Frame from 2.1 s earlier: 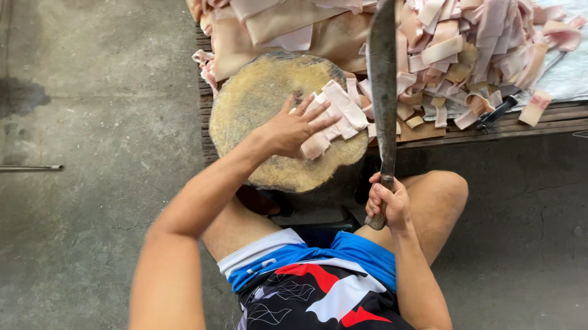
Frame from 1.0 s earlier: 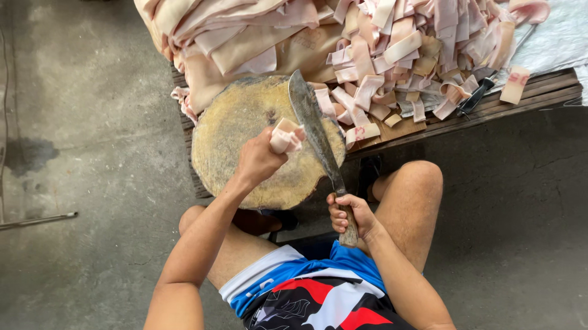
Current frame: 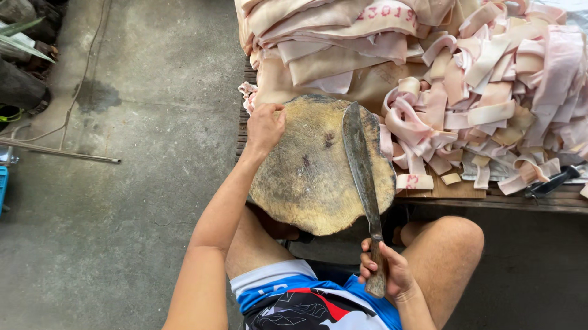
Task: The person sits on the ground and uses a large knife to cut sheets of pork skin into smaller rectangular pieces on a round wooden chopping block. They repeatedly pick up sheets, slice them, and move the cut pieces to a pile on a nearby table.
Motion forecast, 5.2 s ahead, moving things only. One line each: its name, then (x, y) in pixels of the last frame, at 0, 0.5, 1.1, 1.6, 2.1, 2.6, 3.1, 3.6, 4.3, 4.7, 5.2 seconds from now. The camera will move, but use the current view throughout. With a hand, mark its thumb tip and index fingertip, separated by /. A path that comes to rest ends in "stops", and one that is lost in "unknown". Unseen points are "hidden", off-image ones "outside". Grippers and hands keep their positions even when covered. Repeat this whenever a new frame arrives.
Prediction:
large knife: (365, 192) (368, 191) (379, 183) (430, 191) (497, 212) (381, 170) (365, 157) (328, 171) (353, 144) stops
long pork skin sheet: (367, 84) (366, 84) (386, 89) (390, 154) (359, 162) (339, 167) (343, 164) (319, 176) (322, 173) (326, 169) (324, 167)
left hand: (285, 114)/(281, 108) (293, 92)/(271, 62) (330, 118)/(341, 111) (336, 135)/(348, 126) unknown
right hand: (377, 234)/(367, 248) (377, 240)/(374, 252) (373, 246)/(372, 256) (402, 248)/(397, 257) (432, 267)/(421, 272) (376, 237)/(374, 239) (370, 223)/(377, 219) (356, 235)/(358, 223) (372, 239)/(380, 210) (367, 237)/(370, 217) (363, 228)/(368, 204)

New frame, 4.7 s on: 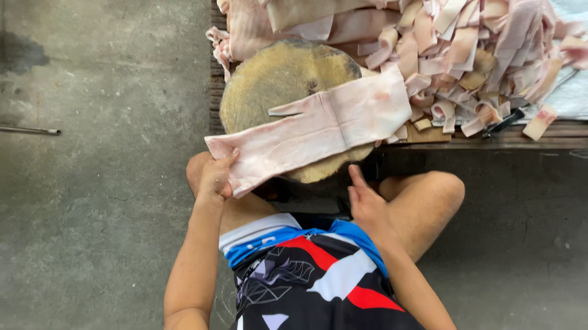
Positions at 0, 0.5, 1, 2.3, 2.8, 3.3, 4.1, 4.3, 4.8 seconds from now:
large knife: (337, 102) (336, 105) (351, 99) (434, 116) (314, 125) (306, 122) (351, 105) (333, 120) (341, 110)
long pork skin sheet: (311, 130) (310, 128) (280, 144) (276, 149) (268, 150) (251, 173) (258, 126) (268, 116) (262, 118)
left hand: (236, 152)/(237, 147) (239, 150)/(239, 144) (239, 151)/(239, 144) (244, 151)/(245, 145) (241, 153)/(240, 145) (227, 169)/(224, 159) (229, 119)/(225, 111) (234, 105)/(232, 97) (229, 108)/(225, 101)
right hand: (356, 190)/(357, 171) (350, 184)/(353, 160) (366, 201)/(370, 177) (368, 222)/(384, 205) (337, 196)/(339, 173) (335, 205)/(337, 182) (363, 194)/(370, 169) (350, 197)/(354, 174) (358, 201)/(363, 178)

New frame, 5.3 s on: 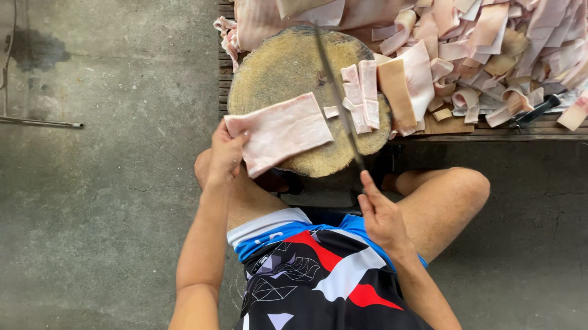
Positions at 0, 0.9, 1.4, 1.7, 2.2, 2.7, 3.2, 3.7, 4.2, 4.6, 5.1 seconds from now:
large knife: (340, 105) (320, 121) (318, 97) (325, 85) (323, 107) (337, 98) (309, 108) (329, 89) (336, 88) (311, 107) (324, 142)
long pork skin sheet: (280, 131) (292, 136) (299, 132) (300, 127) (290, 126) (294, 121) (297, 130) (286, 114) (295, 112) (294, 118) (295, 122)
left hand: (251, 130)/(247, 116) (258, 134)/(252, 122) (268, 126)/(269, 118) (266, 123)/(268, 115) (263, 120)/(263, 112) (265, 123)/(262, 111) (274, 124)/(276, 112) (270, 139)/(265, 130) (275, 133)/(272, 125) (277, 130)/(274, 124) (287, 108)/(285, 102)
right hand: (361, 196)/(366, 171) (343, 193)/(343, 170) (347, 186)/(351, 161) (361, 191)/(365, 161) (351, 178)/(352, 155) (356, 184)/(362, 157) (334, 185)/(336, 160) (348, 187)/(354, 157) (355, 198)/(365, 168) (335, 186)/(336, 160) (347, 212)/(348, 185)

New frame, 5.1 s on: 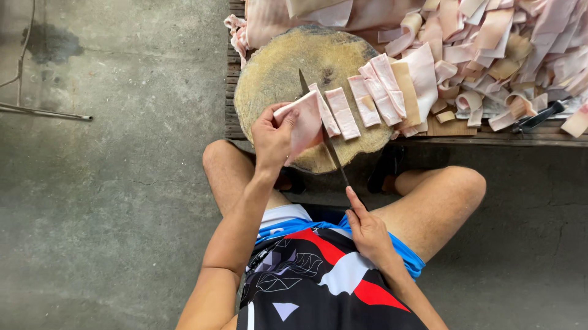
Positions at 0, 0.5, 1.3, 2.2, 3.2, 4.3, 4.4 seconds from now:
large knife: (329, 145) (351, 108) (344, 107) (324, 108) (473, 103) (391, 122) (390, 117)
long pork skin sheet: (301, 124) (316, 133) (306, 139) (309, 134) hidden hidden hidden
bunch of pork skin strips: hidden hidden hidden (363, 101) (377, 114) (355, 112) (374, 93)
left hand: (294, 110)/(292, 104) (294, 132)/(291, 130) (290, 141)/(290, 140) (277, 145)/(280, 143) (386, 138)/(403, 109) (354, 114)/(357, 103) (360, 103)/(364, 84)
right hand: (349, 215)/(351, 188) (363, 184)/(368, 158) (358, 195)/(364, 166) (345, 209)/(350, 188) (431, 183)/(463, 160) (393, 172)/(400, 148) (393, 173)/(399, 148)

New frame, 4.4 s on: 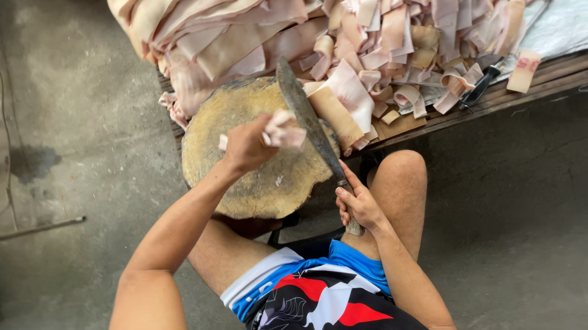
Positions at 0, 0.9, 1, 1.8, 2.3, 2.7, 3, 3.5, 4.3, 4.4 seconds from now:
large knife: (317, 138) (323, 138) (323, 136) (287, 133) (248, 140) (246, 145) (278, 135) (250, 141) (257, 136) (237, 156)
wide pork skin end piece: (343, 104) (356, 114) (353, 106) (248, 173) (238, 178) (240, 169) (238, 176) (246, 174) (246, 171) (246, 176)
left hand: (282, 137)/(278, 118) (348, 99)/(348, 98) (344, 86)/(342, 86) (227, 179)/(231, 173) (206, 177)/(207, 167) (207, 177)/(208, 169) (210, 176)/(210, 165) (214, 170)/(214, 159) (218, 167)/(219, 157) (217, 168)/(221, 160)
right hand: (337, 191)/(338, 162) (337, 188)/(341, 151) (341, 188)/(345, 150) (332, 200)/(327, 173) (303, 212)/(296, 185) (301, 212)/(293, 190) (318, 207)/(313, 181) (307, 215)/(302, 188) (304, 212)/(300, 187) (288, 218)/(278, 198)

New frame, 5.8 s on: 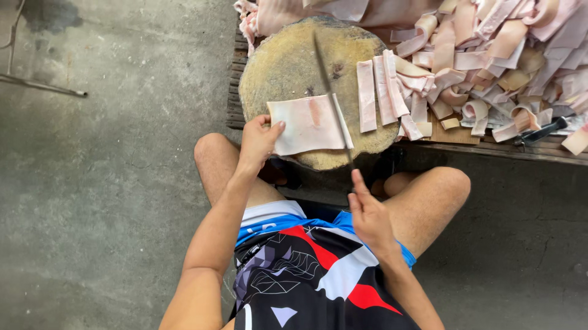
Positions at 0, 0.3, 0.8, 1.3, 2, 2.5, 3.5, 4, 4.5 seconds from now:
large knife: (334, 110) (340, 90) (346, 106) (379, 93) (369, 96) (409, 101) (315, 142) (321, 110) (347, 110)
wide pork skin end piece: (309, 124) (310, 127) (310, 125) (310, 126) (312, 113) (304, 124) (296, 136) (316, 154) (318, 120)
left hand: (284, 121)/(282, 118) (279, 128)/(282, 123) (285, 129)/(289, 127) (284, 132)/(287, 130) (296, 120)/(295, 117) (284, 127)/(288, 129) (295, 131)/(288, 131) (308, 147)/(312, 135) (323, 115)/(306, 102)
right hand: (352, 196)/(358, 170) (369, 197)/(375, 169) (356, 182)/(362, 158) (360, 211)/(373, 192) (360, 207)/(376, 192) (376, 207)/(392, 179) (349, 216)/(347, 190) (344, 187)/(346, 163) (356, 191)/(363, 163)

